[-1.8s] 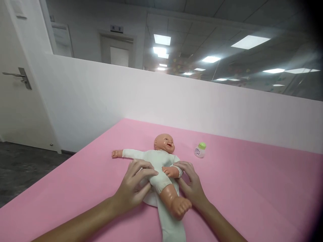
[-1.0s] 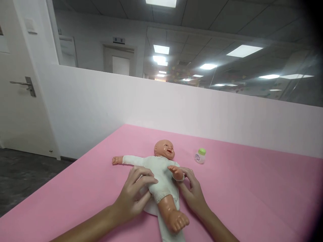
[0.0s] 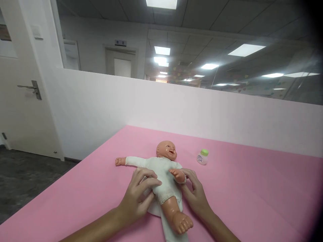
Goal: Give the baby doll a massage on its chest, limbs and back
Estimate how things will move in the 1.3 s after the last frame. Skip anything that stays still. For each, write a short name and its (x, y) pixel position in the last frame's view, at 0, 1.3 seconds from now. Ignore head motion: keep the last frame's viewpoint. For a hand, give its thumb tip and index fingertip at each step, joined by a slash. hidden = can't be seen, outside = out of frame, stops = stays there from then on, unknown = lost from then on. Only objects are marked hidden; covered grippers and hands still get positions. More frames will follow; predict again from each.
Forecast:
left hand: (149, 187)/(160, 185) (155, 189)/(167, 184)

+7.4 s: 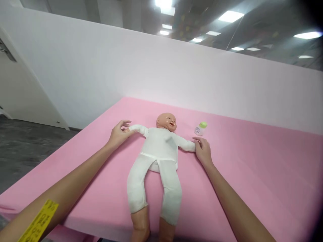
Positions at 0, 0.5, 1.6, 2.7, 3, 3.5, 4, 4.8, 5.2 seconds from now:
left hand: (137, 130)/(131, 122) (135, 127)/(131, 122) (154, 135)/(154, 130) (151, 143)/(156, 135) (152, 143)/(153, 132) (153, 137)/(154, 132) (154, 143)/(155, 137) (155, 143)/(155, 136) (153, 139)/(153, 132)
right hand: (196, 141)/(193, 138) (185, 193)/(167, 191) (162, 182)/(148, 183) (176, 152)/(171, 139) (177, 151)/(169, 143) (169, 158)/(165, 150) (168, 153)/(165, 143) (170, 155)/(167, 145) (172, 161)/(166, 149)

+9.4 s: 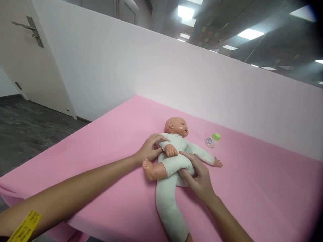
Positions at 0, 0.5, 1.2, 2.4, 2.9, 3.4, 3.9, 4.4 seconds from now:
right hand: (183, 167)/(180, 154) (182, 168)/(180, 155) (183, 169)/(181, 157) (183, 170)/(181, 158) (183, 170)/(181, 158) (183, 170)/(181, 157) (184, 175)/(181, 160) (182, 170)/(181, 158)

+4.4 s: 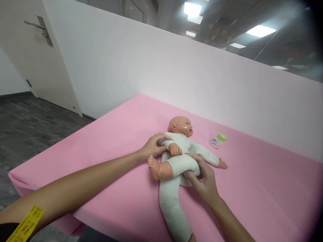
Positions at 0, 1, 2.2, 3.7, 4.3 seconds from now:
baby doll in white outfit: (178, 161) (175, 155) (176, 158) stops
right hand: (187, 169)/(185, 157) (179, 164)/(181, 151) (181, 169)/(183, 154) (181, 168)/(181, 156) (191, 177)/(189, 164)

